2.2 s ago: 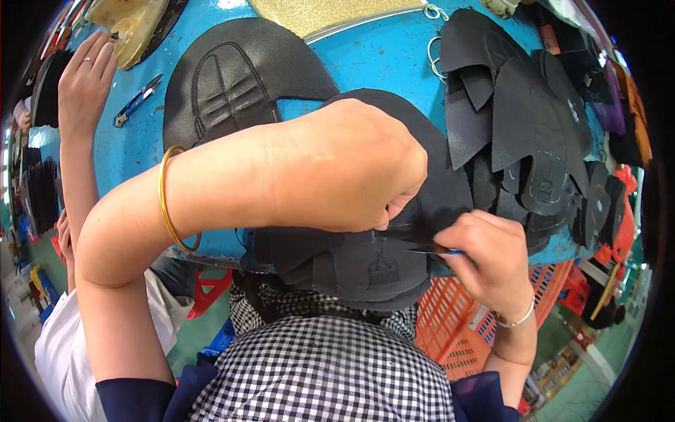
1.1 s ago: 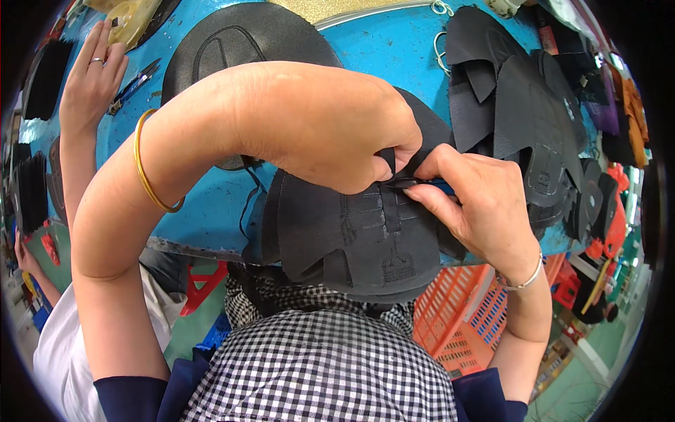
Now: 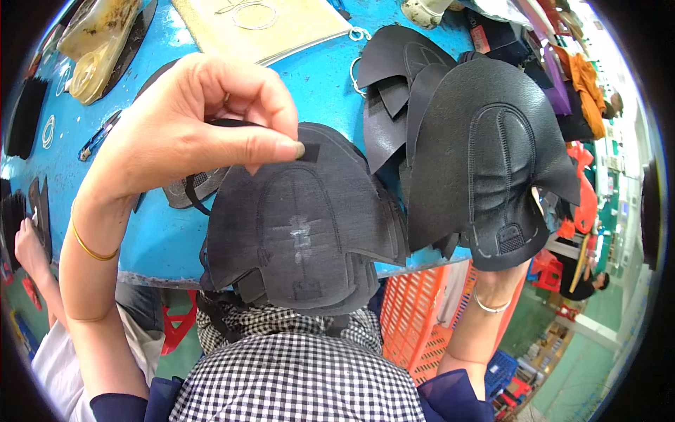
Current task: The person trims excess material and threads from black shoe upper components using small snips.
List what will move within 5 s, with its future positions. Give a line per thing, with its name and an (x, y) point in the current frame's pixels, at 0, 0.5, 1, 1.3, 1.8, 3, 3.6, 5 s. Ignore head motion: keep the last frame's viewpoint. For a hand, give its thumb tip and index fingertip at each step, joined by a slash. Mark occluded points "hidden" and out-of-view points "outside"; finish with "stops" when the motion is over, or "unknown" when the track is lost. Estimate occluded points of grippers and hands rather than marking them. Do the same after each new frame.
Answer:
blue-handled thread snips: hidden hidden hidden hidden (425, 296) (390, 300) stops
long black tape strip: (306, 152) (311, 199) (307, 210) (330, 248) (308, 240) (277, 212) (265, 219) (279, 202)
black shoe upper: (445, 189) (509, 178) (466, 204) (416, 215) (380, 224) (335, 218) (325, 218) (329, 218)
left hand: (289, 153)/(276, 142) (300, 204)/(294, 189) (296, 211)/(290, 196) (311, 248)/(303, 236) (283, 248)/(271, 242) (267, 217)/(254, 211) (253, 225)/(244, 219) (268, 206)/(259, 201)

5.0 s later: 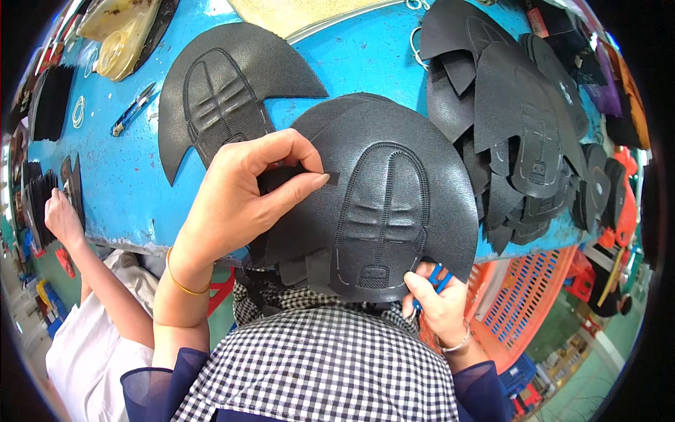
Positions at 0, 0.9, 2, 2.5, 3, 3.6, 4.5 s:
blue-handled thread snips: (432, 285) (546, 298) (391, 246) (391, 221) (405, 205) (410, 251) hidden
long black tape strip: (330, 178) (321, 184) (362, 229) (358, 178) (356, 172) (357, 141) (208, 62)
black shoe upper: (382, 198) (501, 221) (531, 115) (531, 115) (531, 115) (531, 115) hidden
black shoe upper: (344, 214) (344, 214) (344, 214) (344, 214) (344, 214) (344, 214) (465, 157)
left hand: (317, 181)/(308, 176) (303, 188)/(295, 180) (350, 219)/(354, 197) (345, 177)/(348, 169) (341, 174)/(345, 164) (350, 162)/(349, 155) (160, 77)/(194, 43)
right hand: (408, 276)/(409, 279) (517, 289)/(533, 272) (405, 246)/(406, 243) (406, 217)/(412, 217) (401, 216)/(413, 195) (406, 239)/(406, 224) (476, 203)/(477, 174)

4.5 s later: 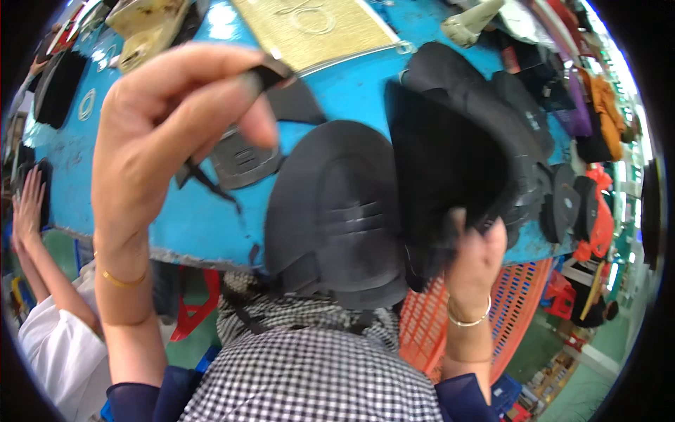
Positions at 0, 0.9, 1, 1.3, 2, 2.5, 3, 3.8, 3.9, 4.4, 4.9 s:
blue-handled thread snips: hidden (534, 239) (536, 243) (532, 245) (392, 245) (397, 213) (403, 229) hidden hidden hidden (563, 253)
long black tape strip: (269, 76) (366, 211) (369, 222) (357, 236) (357, 221) (352, 187) (349, 173) (318, 130) (330, 155) (338, 166) (280, 150)
black shoe upper: (443, 174) (506, 152) (492, 134) (492, 134) (492, 134) (492, 134) (492, 134) hidden hidden hidden hidden
black shoe upper: (343, 206) (343, 206) (343, 206) (343, 206) (343, 206) (343, 206) (343, 206) (475, 161) (491, 172) (529, 176) (499, 166)
left hand: (239, 75)/(253, 58) (348, 211)/(338, 194) (349, 220)/(343, 203) (351, 228)/(348, 218) (348, 214)/(351, 197) (341, 190)/(343, 181) (340, 185)/(340, 179) (299, 132)/(305, 121) (310, 156)/(308, 144) (332, 165)/(304, 153) (266, 151)/(257, 145)
right hand: (452, 216)/(452, 193) (546, 231)/(541, 206) (551, 234)/(547, 210) (547, 242)/(538, 218) (397, 244)/(407, 239) (392, 219)/(405, 201) (394, 231)/(397, 214) (512, 211)/(505, 196) (540, 219)/(527, 193) (523, 245)/(544, 222) (559, 241)/(546, 240)

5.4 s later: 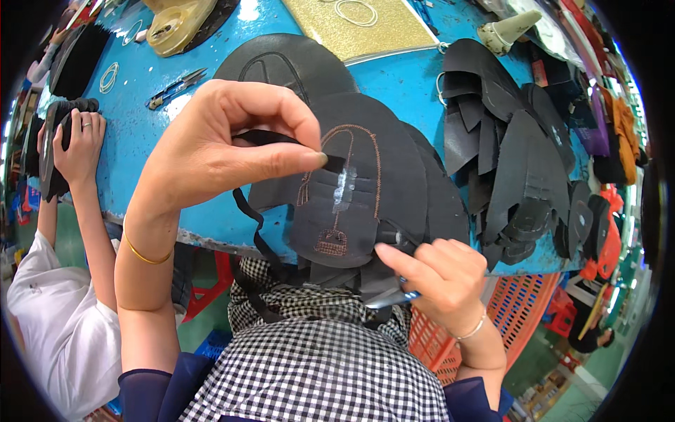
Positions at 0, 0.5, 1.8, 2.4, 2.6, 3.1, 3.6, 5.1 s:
blue-handled thread snips: (399, 296) (404, 292) (411, 265) (429, 227) (420, 219) (355, 261) (530, 243) (427, 266)
long black tape strip: (332, 164) (369, 192) (391, 246) (388, 208) (391, 204) (399, 170) (324, 101) (401, 247)
black shoe upper with orange stitching: (348, 181) (374, 206) (391, 228) (391, 228) (391, 228) (387, 213) (491, 191) (521, 170)
left hand: (317, 158)/(309, 149) (355, 194)/(348, 177) (385, 235)/(388, 223) (381, 207)/(384, 197) (382, 207)/(386, 197) (400, 186)/(398, 176) (314, 93)/(312, 94) (395, 237)/(394, 225)
right hand: (399, 272)/(380, 241) (418, 270)/(397, 246) (424, 258)/(432, 256) (424, 240)/(439, 221) (415, 232)/(434, 212) (381, 261)/(386, 236) (509, 243)/(505, 220) (434, 264)/(440, 260)

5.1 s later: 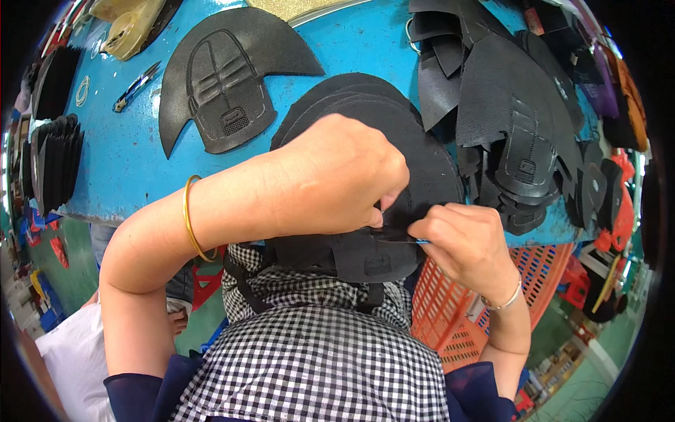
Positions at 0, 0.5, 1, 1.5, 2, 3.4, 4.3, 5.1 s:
blue-handled thread snips: (413, 241) (400, 204) (413, 190) (328, 235) (536, 213) (484, 228) (421, 203) (412, 193)
long black tape strip: (379, 219) (372, 181) (374, 171) (317, 79) (225, 112) (383, 217) (371, 181) (368, 176)
black shoe upper: (378, 200) (378, 200) (378, 200) (365, 184) (493, 177) (520, 128) stops
left hand: (370, 208)/(369, 195) (363, 182)/(366, 170) (360, 176)/(367, 166) (299, 88)/(305, 94) (210, 114)/(233, 109) (375, 216)/(372, 207) (361, 181)/(364, 170) (359, 183)/(365, 173)
right hand: (423, 237)/(428, 232) (419, 211)/(423, 203) (402, 210)/(425, 188) (363, 231)/(360, 211) (515, 208)/(503, 178) (473, 233)/(478, 221) (418, 210)/(435, 192) (402, 206)/(427, 184)

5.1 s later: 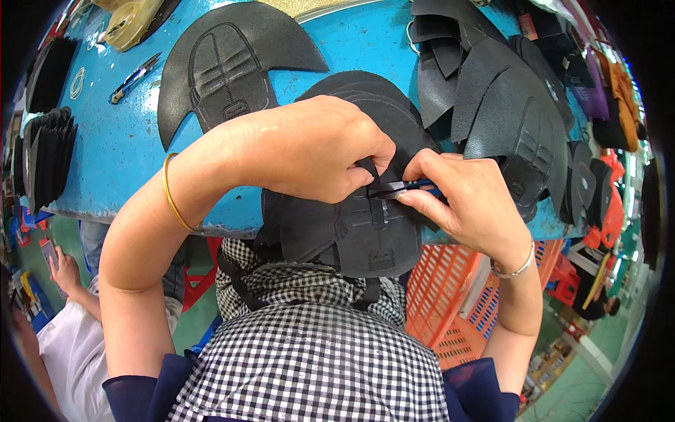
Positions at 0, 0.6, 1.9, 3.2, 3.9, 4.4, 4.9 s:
blue-handled thread snips: (411, 188) (428, 221) hidden (411, 271) (444, 203) (392, 218) (391, 188)
long black tape strip: (369, 171) (369, 168) (226, 120) (62, 108) (359, 202) (362, 196) (361, 158)
black shoe upper: (364, 200) (364, 200) (475, 166) (523, 128) stops
left hand: (360, 177)/(366, 168) (359, 178)/(365, 168) (222, 129)/(234, 121) unknown
right hand: (402, 200)/(426, 179) (413, 226)/(432, 209) (522, 214)/(511, 187) (409, 257)/(390, 228) (430, 205)/(440, 188) (403, 223)/(412, 216) (407, 197)/(407, 187)

